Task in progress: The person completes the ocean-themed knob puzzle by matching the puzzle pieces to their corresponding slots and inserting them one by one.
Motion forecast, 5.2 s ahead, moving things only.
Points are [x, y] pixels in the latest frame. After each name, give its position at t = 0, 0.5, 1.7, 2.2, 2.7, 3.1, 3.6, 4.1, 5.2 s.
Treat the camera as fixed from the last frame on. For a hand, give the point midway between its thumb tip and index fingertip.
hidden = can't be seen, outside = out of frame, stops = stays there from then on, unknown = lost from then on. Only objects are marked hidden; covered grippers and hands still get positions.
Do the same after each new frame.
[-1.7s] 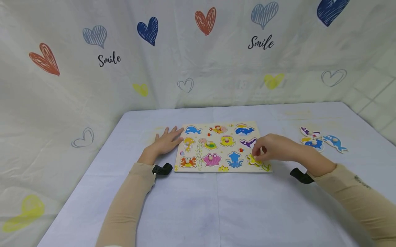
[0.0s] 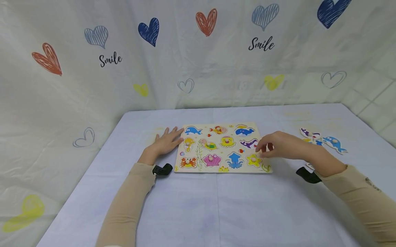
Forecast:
blue whale puzzle piece with yellow spout: [312, 142] [312, 142] hidden hidden [306, 143] [294, 140] [277, 138] [260, 137] [244, 132]
right hand: [264, 157] [295, 142] unknown

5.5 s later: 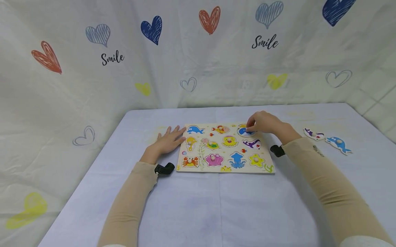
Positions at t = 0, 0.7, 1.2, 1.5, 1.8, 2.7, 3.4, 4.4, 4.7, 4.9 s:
blue squid puzzle piece: [318, 164] [318, 164] [318, 164] [318, 164] [318, 164] [318, 164] [318, 164] [318, 161] [317, 151] [313, 144]
right hand: [252, 131] [252, 130] [252, 130] [252, 130] [253, 130] [287, 135] [316, 157] [324, 161] [321, 153] [317, 146]

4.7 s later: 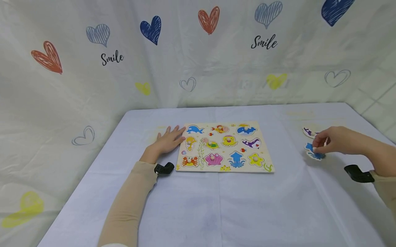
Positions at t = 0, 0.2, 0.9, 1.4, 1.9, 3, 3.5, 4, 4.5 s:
blue squid puzzle piece: [316, 151] [311, 144] [276, 140] [258, 147] [246, 156] [235, 160] stops
right hand: [320, 152] [316, 146] [281, 142] [263, 149] [252, 156] [241, 160] [241, 161] [243, 160] [259, 148]

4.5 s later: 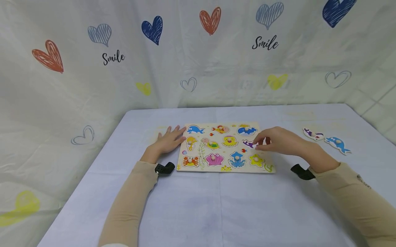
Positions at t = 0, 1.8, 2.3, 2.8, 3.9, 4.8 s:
purple orca puzzle piece: [314, 134] hidden hidden hidden [282, 128] [263, 141]

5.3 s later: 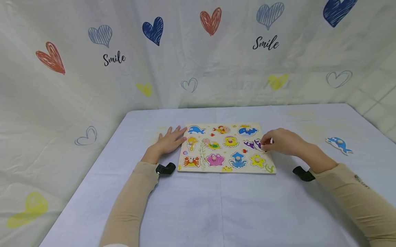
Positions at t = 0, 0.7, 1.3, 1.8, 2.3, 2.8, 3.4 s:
purple orca puzzle piece: [260, 145] [255, 146] stops
right hand: [267, 149] [262, 149] [260, 148] [259, 147] [260, 147] [277, 135] [298, 131]

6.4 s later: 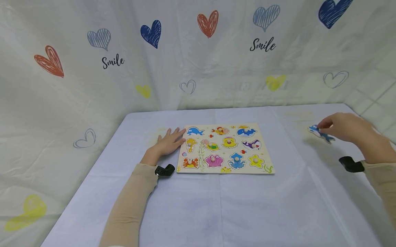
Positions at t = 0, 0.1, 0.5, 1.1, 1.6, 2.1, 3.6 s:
blue dolphin puzzle piece: hidden [316, 132] [298, 132] [276, 137] [260, 138] [242, 141] [210, 145]

